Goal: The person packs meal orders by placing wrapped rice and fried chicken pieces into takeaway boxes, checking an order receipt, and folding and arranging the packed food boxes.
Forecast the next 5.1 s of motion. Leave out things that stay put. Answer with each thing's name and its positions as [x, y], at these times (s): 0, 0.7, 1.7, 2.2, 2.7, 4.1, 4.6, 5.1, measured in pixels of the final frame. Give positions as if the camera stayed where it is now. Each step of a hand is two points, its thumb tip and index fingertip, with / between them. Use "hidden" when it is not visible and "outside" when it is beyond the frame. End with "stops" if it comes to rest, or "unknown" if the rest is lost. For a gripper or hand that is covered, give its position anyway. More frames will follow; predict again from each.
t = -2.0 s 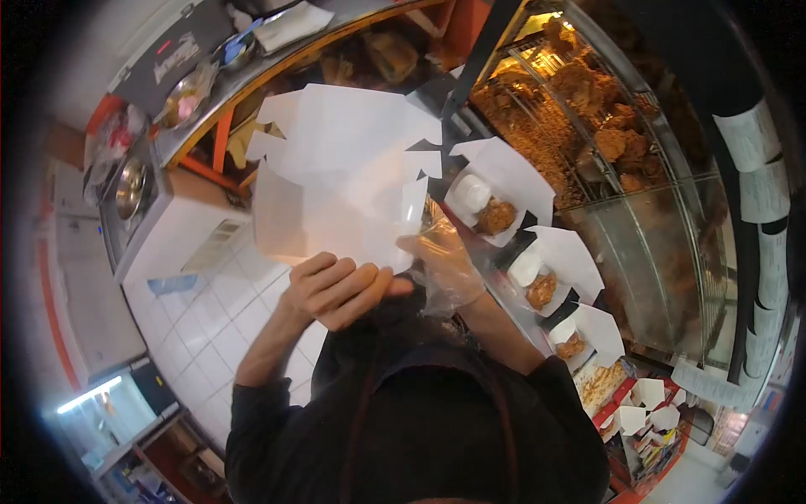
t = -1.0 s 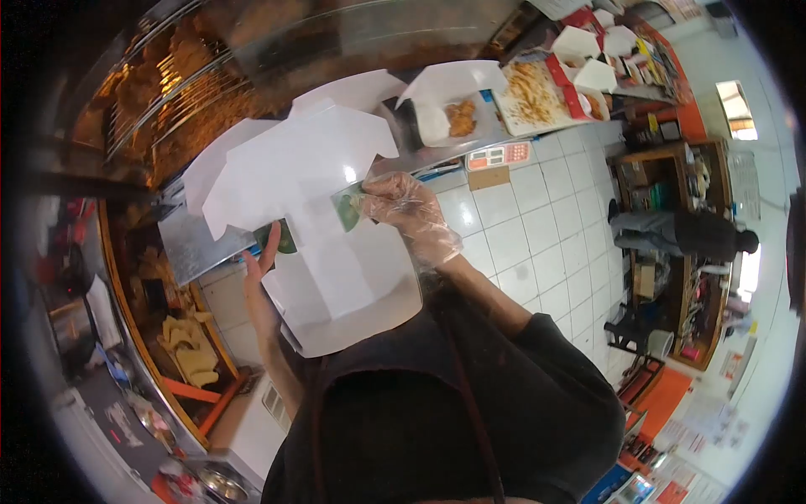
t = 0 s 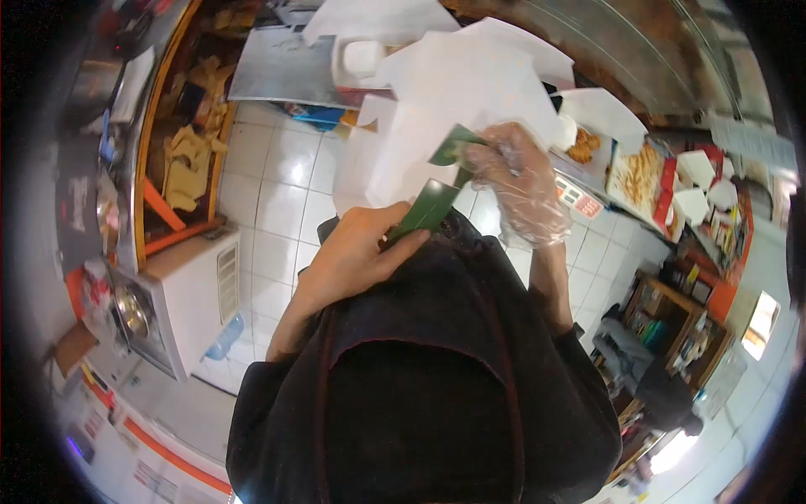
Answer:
folding white takeaway box with green sides: [435, 139] [443, 167] [457, 204] [472, 213] [471, 211] [475, 217] [478, 225] [475, 224]
left hand: [430, 242]/[421, 218] [430, 217]/[432, 226] [436, 238]/[436, 242] [456, 248]/[440, 254] [454, 252]/[437, 255] [465, 264]/[446, 265] [471, 270]/[456, 273] [469, 213]/[462, 207]
right hand: [467, 155]/[476, 150] [476, 194]/[473, 183] [481, 225]/[486, 219] [487, 232]/[486, 231] [484, 230]/[488, 230] [490, 256]/[494, 248] [487, 270]/[491, 259] [482, 274]/[491, 253]

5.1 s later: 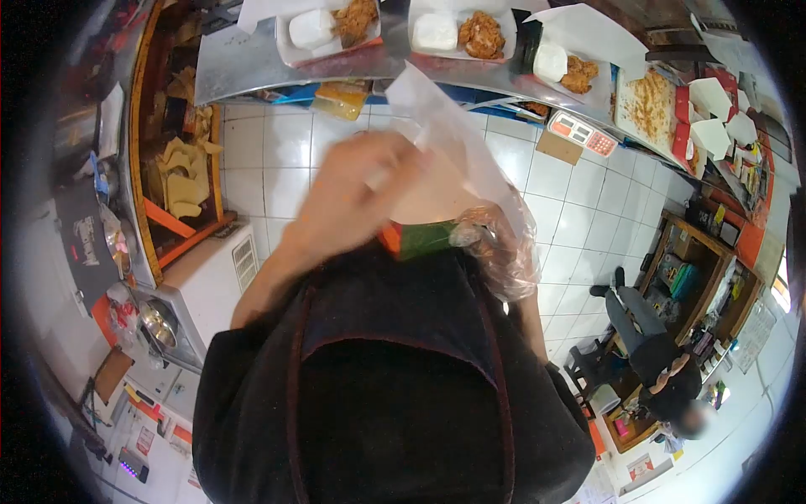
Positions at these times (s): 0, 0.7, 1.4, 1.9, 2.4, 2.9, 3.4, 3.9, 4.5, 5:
folding white takeaway box with green sides: [441, 176] [431, 73] [489, 175] [466, 166] [384, 163] [345, 172] [335, 180] [198, 94] [230, 60] [220, 60]
left hand: [415, 166]/[411, 160] [330, 58]/[345, 40] [455, 135]/[459, 111] [412, 124]/[430, 106] [345, 129]/[352, 107] [297, 143]/[298, 120] [266, 183]/[269, 166] [163, 141]/[174, 131] [194, 99]/[197, 95] [182, 99]/[195, 99]
right hand: [460, 234]/[465, 208] [557, 282]/[507, 279] [527, 122]/[527, 105] [514, 106]/[516, 87] [415, 122]/[394, 103] [373, 131]/[352, 120] [299, 194]/[270, 179] [327, 169]/[312, 155] [286, 146]/[283, 125] [218, 159]/[212, 148]

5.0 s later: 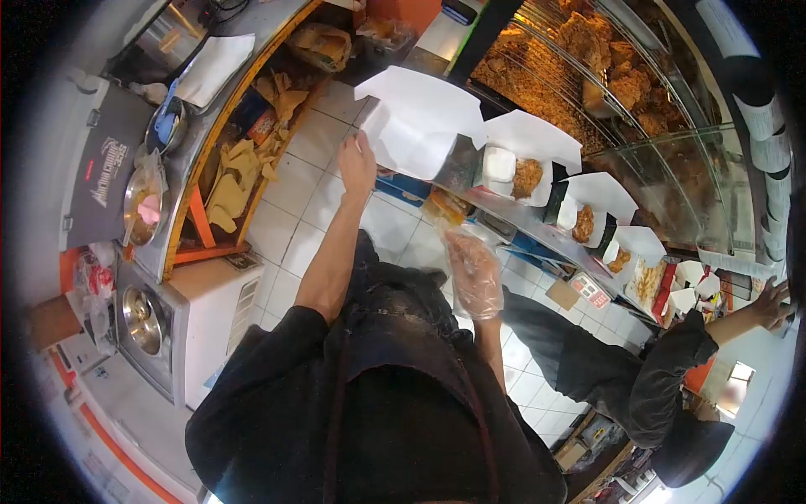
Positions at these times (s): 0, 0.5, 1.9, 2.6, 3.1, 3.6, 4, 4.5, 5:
folding white takeaway box with green sides: [416, 129] [410, 149] [415, 110] stops
rice ball in red-printed wrapper: hidden hidden hidden [83, 202] [94, 200] [96, 185] [104, 133] [138, 116] [152, 113]
left hand: [361, 133]/[361, 140] [358, 162]/[357, 158] [152, 137]/[148, 136] [78, 194]/[79, 188] [95, 219]/[100, 194] [101, 196]/[99, 179] [107, 115]/[117, 129] [138, 109]/[140, 111] [134, 102]/[138, 105]
right hand: [452, 250]/[452, 236] [436, 183]/[459, 166] [244, 102]/[257, 77] [126, 111]/[132, 85] [146, 102]/[155, 82] [149, 104]/[166, 84] [166, 106]/[181, 83] [158, 109]/[179, 87] [174, 116]/[182, 89]

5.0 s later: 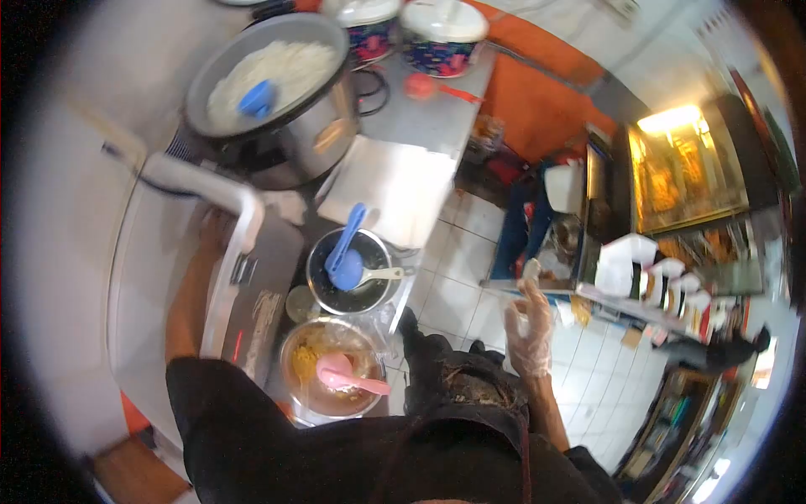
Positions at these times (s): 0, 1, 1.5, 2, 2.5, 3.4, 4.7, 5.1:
rice ball in red-printed wrapper: [323, 251] [603, 309] [617, 277] [612, 274] stops
fried chicken piece: hidden hidden hidden hidden hidden [739, 267] [728, 293] [719, 329]
left hand: [235, 211]/[238, 214] [604, 310]/[600, 291] [605, 275]/[592, 267] [602, 277]/[590, 266] [625, 286]/[611, 276] [707, 306]/[709, 301] [653, 326]/[650, 319] [663, 317]/[661, 308]
right hand: [511, 310]/[529, 281] [608, 319]/[598, 294] [615, 283]/[614, 268] [611, 278]/[615, 267] [656, 342]/[655, 333] [718, 304]/[724, 292] [729, 281]/[718, 272] [716, 333]/[709, 324]

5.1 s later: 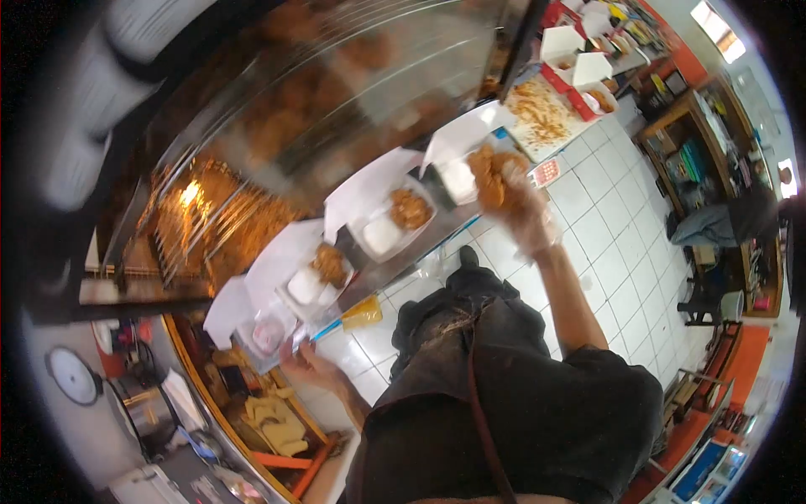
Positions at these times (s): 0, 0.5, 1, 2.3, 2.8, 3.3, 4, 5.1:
fried chicken piece: [494, 176] [502, 35] [501, 26] [501, 26] [487, 40] [487, 41] [480, 45] [300, 333]
dark stone pestle: hidden hidden [498, 31] [481, 22] [498, 23] [515, 24] [511, 28] hidden
left hand: [302, 343]/[287, 340] [381, 286]/[358, 295] [411, 305]/[395, 316] [423, 278]/[400, 290] [425, 271]/[407, 284] [431, 282]/[414, 293] [431, 304]/[415, 317] [272, 369]/[259, 376]
right hand: [516, 175]/[494, 166] [498, 39]/[501, 41] [508, 46]/[505, 42] [476, 22]/[477, 19] [477, 36]/[476, 27] [493, 17]/[497, 14] [474, 39]/[477, 38] [282, 339]/[283, 334]

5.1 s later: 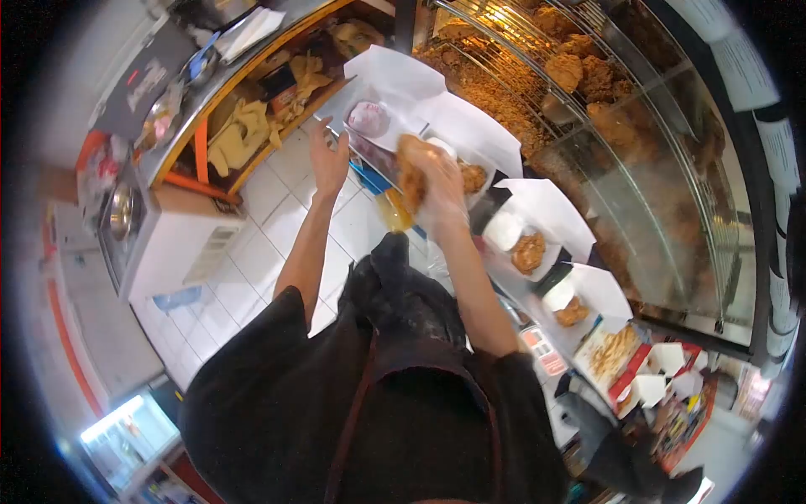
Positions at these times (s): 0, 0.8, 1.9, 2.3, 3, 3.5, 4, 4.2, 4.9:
fried chicken piece: [416, 170] [402, 130] [402, 130] [402, 130] [402, 130] [402, 130] hidden hidden hidden
takeaway box with rice and dark smashed chicken: [518, 241] [518, 241] [512, 238] [513, 242] [521, 270] [574, 357] [623, 410] [634, 415] [640, 421]
takeaway box with rice and golden chicken: [567, 304] [567, 304] [560, 298] [561, 297] [577, 334] [591, 397] [622, 453] [632, 455] [642, 443]
left hand: [344, 134]/[330, 119] [339, 112]/[329, 104] [495, 211]/[479, 199] [490, 224]/[491, 199] [512, 243]/[504, 226] [577, 339]/[568, 319] [635, 398]/[631, 385] [645, 403]/[641, 391] [642, 415]/[638, 402]
right hand: [414, 152]/[410, 150] [368, 136]/[382, 123] [577, 319]/[582, 318] [568, 317]/[573, 306] [579, 362]/[579, 351] [591, 418]/[590, 412] [617, 472]/[617, 462] [628, 472]/[629, 461] [642, 454]/[642, 444]

